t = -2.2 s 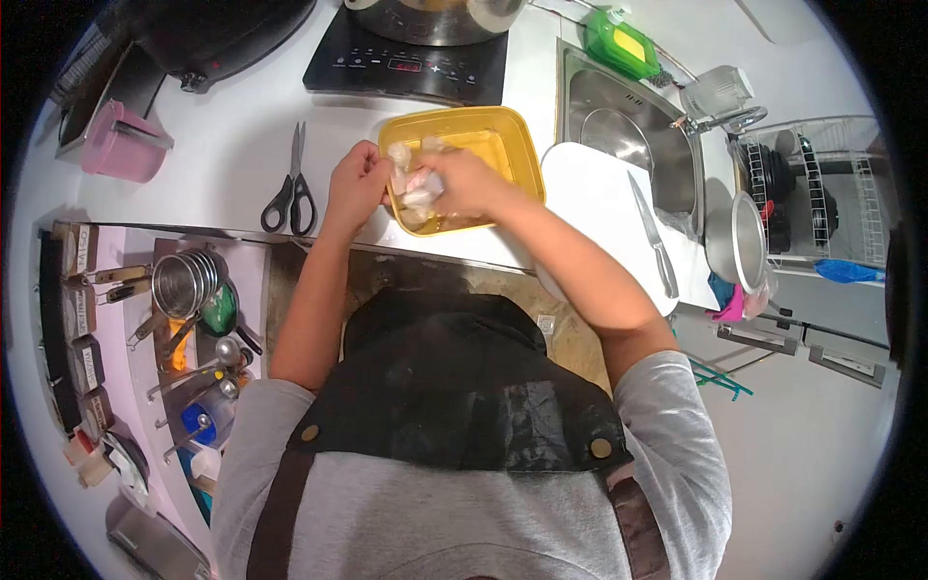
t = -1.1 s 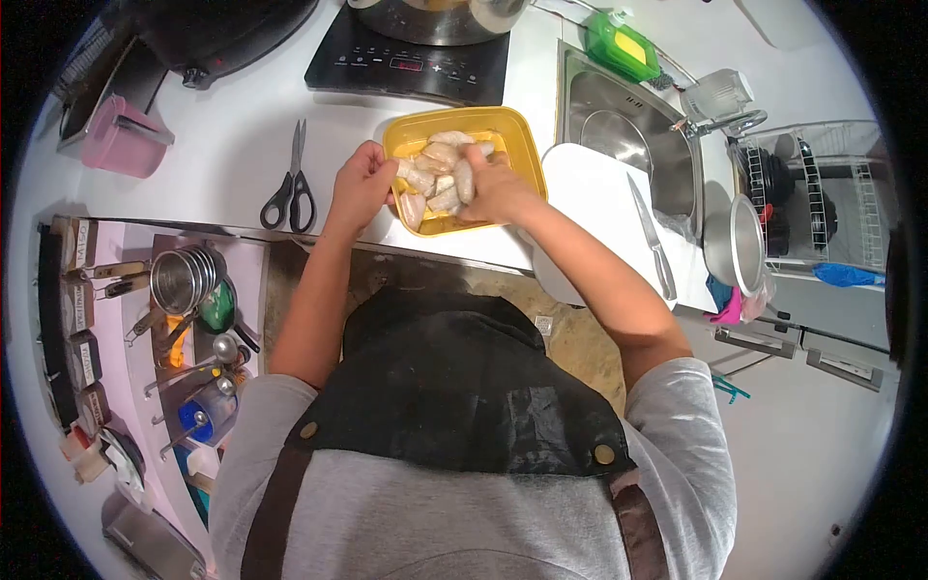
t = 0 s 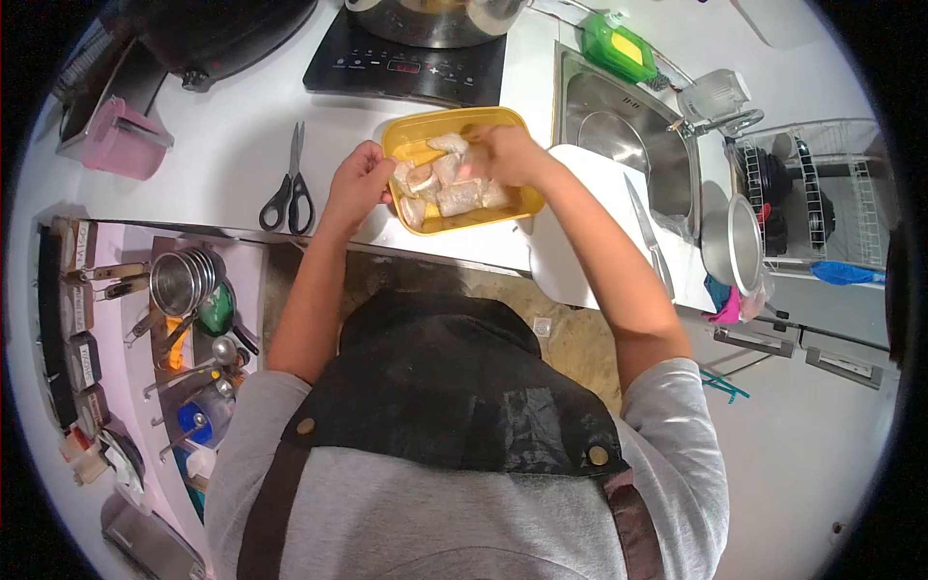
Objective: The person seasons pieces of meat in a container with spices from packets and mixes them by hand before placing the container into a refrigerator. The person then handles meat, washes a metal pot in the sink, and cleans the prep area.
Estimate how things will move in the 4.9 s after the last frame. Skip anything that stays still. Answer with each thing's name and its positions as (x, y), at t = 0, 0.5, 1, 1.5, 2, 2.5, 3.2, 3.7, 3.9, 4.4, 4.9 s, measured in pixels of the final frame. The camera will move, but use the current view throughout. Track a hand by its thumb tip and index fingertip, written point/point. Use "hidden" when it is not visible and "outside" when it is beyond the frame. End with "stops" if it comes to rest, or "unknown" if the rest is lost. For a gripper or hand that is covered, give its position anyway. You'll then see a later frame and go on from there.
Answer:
seasoned meat pieces: (447, 183) (457, 192) (478, 192) (440, 177) (419, 174) (425, 183) (451, 180) (462, 183) (444, 176) (441, 168) (427, 173)
right hand: (463, 174)/(465, 135) (470, 174)/(446, 147) (462, 187)/(450, 171) (462, 194)/(443, 170) (424, 201)/(430, 149) (444, 197)/(426, 161) (423, 209)/(412, 197) (486, 213)/(486, 172) (452, 214)/(449, 161) (432, 218)/(425, 213) (423, 214)/(401, 157)

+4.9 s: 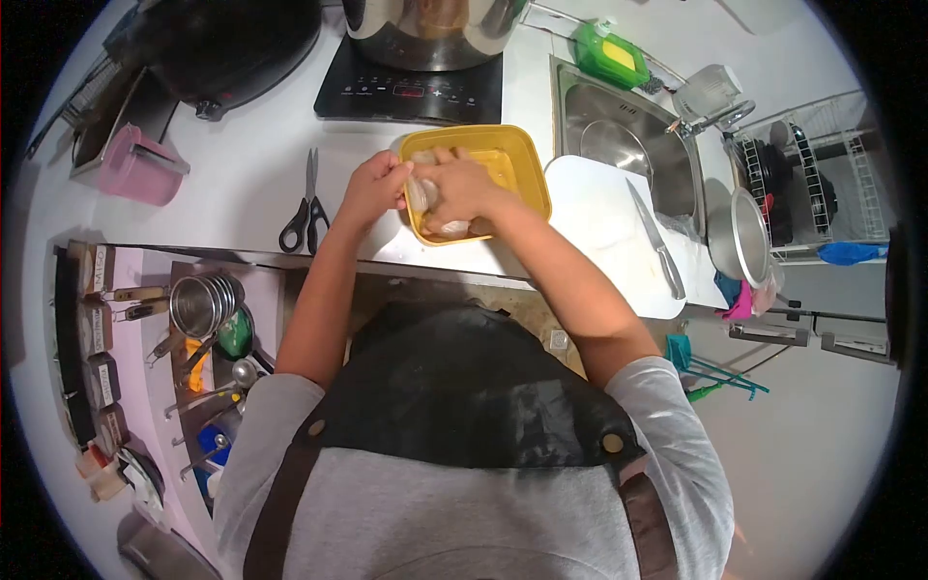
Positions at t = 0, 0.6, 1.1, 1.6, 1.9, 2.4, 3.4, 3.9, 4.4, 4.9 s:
yellow plastic container: (474, 183) (468, 184) (469, 182) (469, 183) (472, 182) (472, 183) (484, 189) (459, 192) (452, 190) (451, 196)
seasoned meat pieces: (438, 191) (450, 196) (452, 198) (480, 199) (470, 189) (440, 206) (450, 204) (451, 205) (439, 201) (444, 196)
left hand: (410, 165)/(403, 176) (405, 161)/(400, 170) (406, 160)/(401, 169) (404, 160)/(399, 171) (408, 163)/(399, 174) (406, 167)/(398, 174) (420, 174)/(409, 182) (392, 174)/(387, 185) (385, 193)/(380, 184) (322, 319)/(321, 315)
right hand: (437, 230)/(412, 178) (472, 229)/(476, 169) (466, 195)/(454, 173) (491, 209)/(469, 186) (455, 191)/(500, 145) (414, 194)/(410, 177) (440, 221)/(428, 173) (464, 201)/(450, 187) (440, 210)/(420, 206) (467, 195)/(475, 176)

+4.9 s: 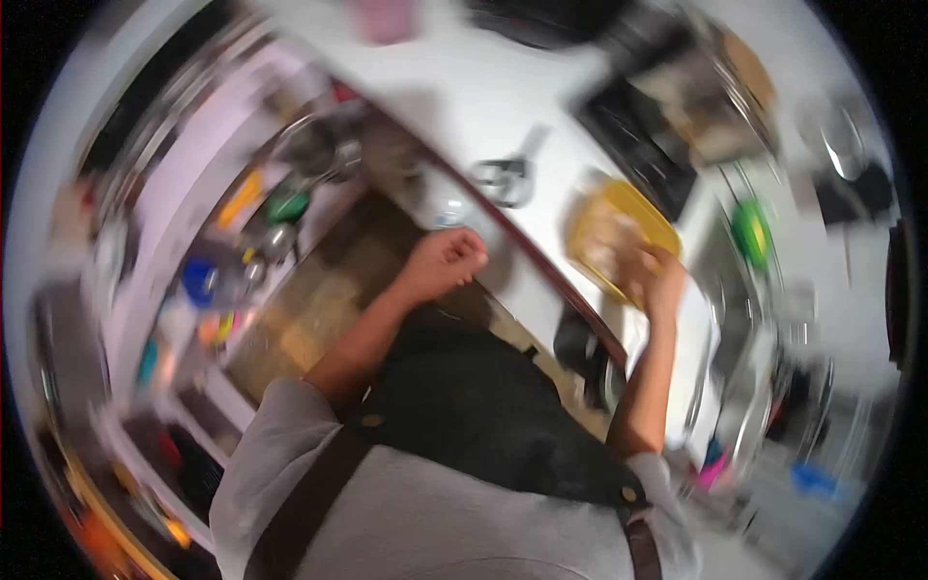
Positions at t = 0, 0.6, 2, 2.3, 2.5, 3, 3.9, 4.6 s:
printed ice cream tub lid: hidden hidden (199, 374) (199, 390) (216, 389) (366, 370) (632, 237) (626, 232)
left hand: (481, 260)/(481, 255) (283, 447)/(289, 448) (193, 383)/(192, 384) (193, 401)/(191, 394) (206, 383)/(206, 377) (311, 351)/(326, 340) (638, 187)/(638, 172) (766, 302)/(756, 310)
right hand: (642, 258)/(652, 250) (438, 321)/(435, 303) (360, 315)/(363, 311) (336, 335)/(339, 331) (359, 366)/(365, 362) (463, 477)/(465, 474) (693, 397)/(693, 393) (754, 313)/(752, 312)

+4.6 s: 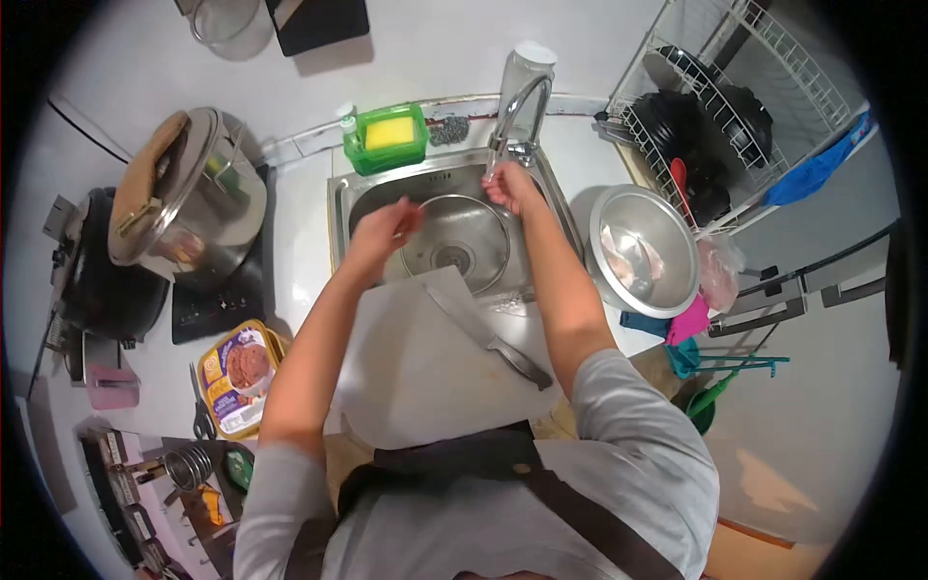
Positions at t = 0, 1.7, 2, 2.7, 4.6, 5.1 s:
yellow plastic container: (248, 381) (248, 381) (248, 381) (251, 390) (574, 470) (644, 408)
printed ice cream tub lid: (241, 377) (241, 377) (241, 377) (243, 380) (571, 469) (643, 402)
lower refrigerator door: (740, 316) (740, 316) (740, 316) (740, 316) (740, 316) (759, 309)
left hand: (403, 207)/(417, 220) (478, 192)/(475, 198) (437, 205)/(429, 198) (180, 399)/(175, 390) (543, 506)/(542, 488) (648, 429)/(640, 421)
right hand: (490, 176)/(485, 178) (487, 170)/(489, 168) (496, 190)/(495, 193) (252, 336)/(260, 310) (657, 467)/(637, 443) (768, 315)/(773, 311)

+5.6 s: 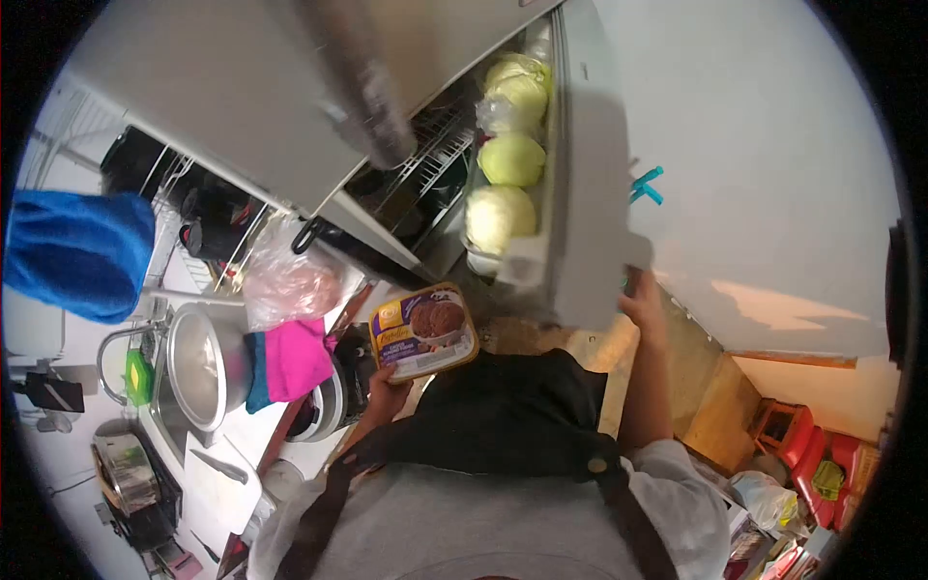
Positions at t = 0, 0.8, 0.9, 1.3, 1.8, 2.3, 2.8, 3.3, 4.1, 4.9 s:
yellow plastic container: (425, 333) (401, 195) (398, 199) hidden hidden hidden hidden hidden hidden hidden
printed ice cream tub lid: (422, 331) (397, 192) (394, 196) hidden hidden hidden hidden hidden hidden hidden
lower refrigerator door: (566, 181) (632, 182) (631, 179) (591, 176) (336, 292) stops
bunch of raw meat strips: hidden hidden hidden hidden (213, 370) (213, 370) (213, 370) (221, 365) (228, 347) hidden
left hand: (394, 366)/(400, 353) (377, 202)/(379, 198) (378, 204)/(381, 200) (455, 390)/(456, 396) (378, 495)/(386, 491) (269, 480)/(268, 475) (219, 490)/(216, 487) (211, 501)/(209, 501) (208, 498)/(207, 499) outside/(286, 579)
right hand: (602, 287)/(612, 247) (640, 309)/(648, 297) (639, 311)/(646, 299) (618, 290)/(615, 271) (431, 253)/(441, 230) (214, 369)/(220, 363) (196, 371)/(191, 363) (215, 357)/(212, 347) (234, 363)/(224, 344) (131, 424)/(124, 418)

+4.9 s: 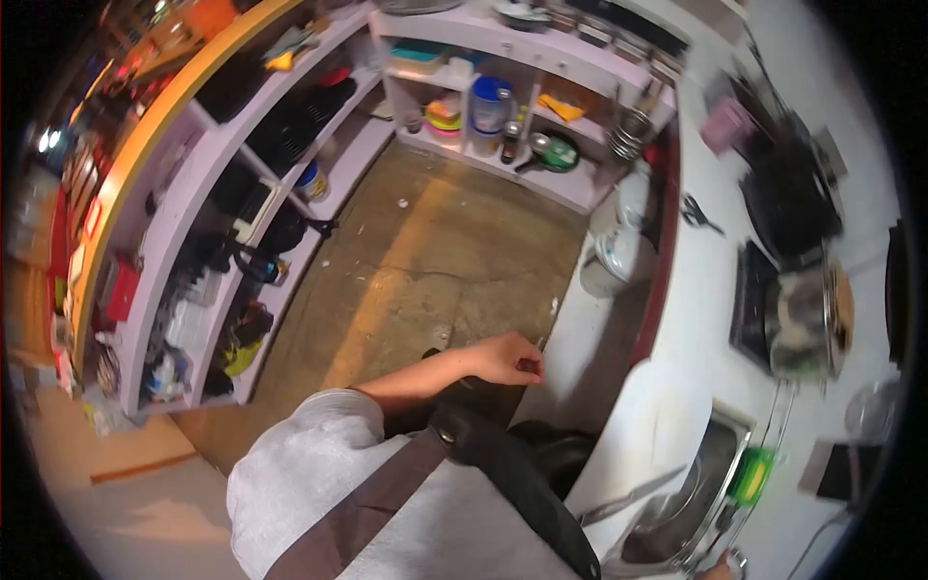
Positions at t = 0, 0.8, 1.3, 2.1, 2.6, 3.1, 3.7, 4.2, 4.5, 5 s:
red bowl: (335, 77) (335, 77) (348, 94) (445, 327) (634, 457) (649, 550) outside (667, 571) (662, 575) outside
bunch of raw meat strips: hidden hidden hidden hidden outside outside outside (653, 548) (648, 554) outside
left hand: (537, 380)/(538, 376) (323, 181)/(324, 183) (373, 244)/(371, 256) (465, 304)/(461, 344) (650, 424)/(642, 439) (658, 518)/(654, 520) (686, 569)/(676, 566) (689, 533)/(677, 536) (684, 538)/(671, 541) (703, 576)/(693, 579)
right hand: (718, 559)/(727, 558) (380, 88)/(382, 89) (348, 96)/(351, 96) (414, 325)/(414, 328) outside outside outside outside outside outside

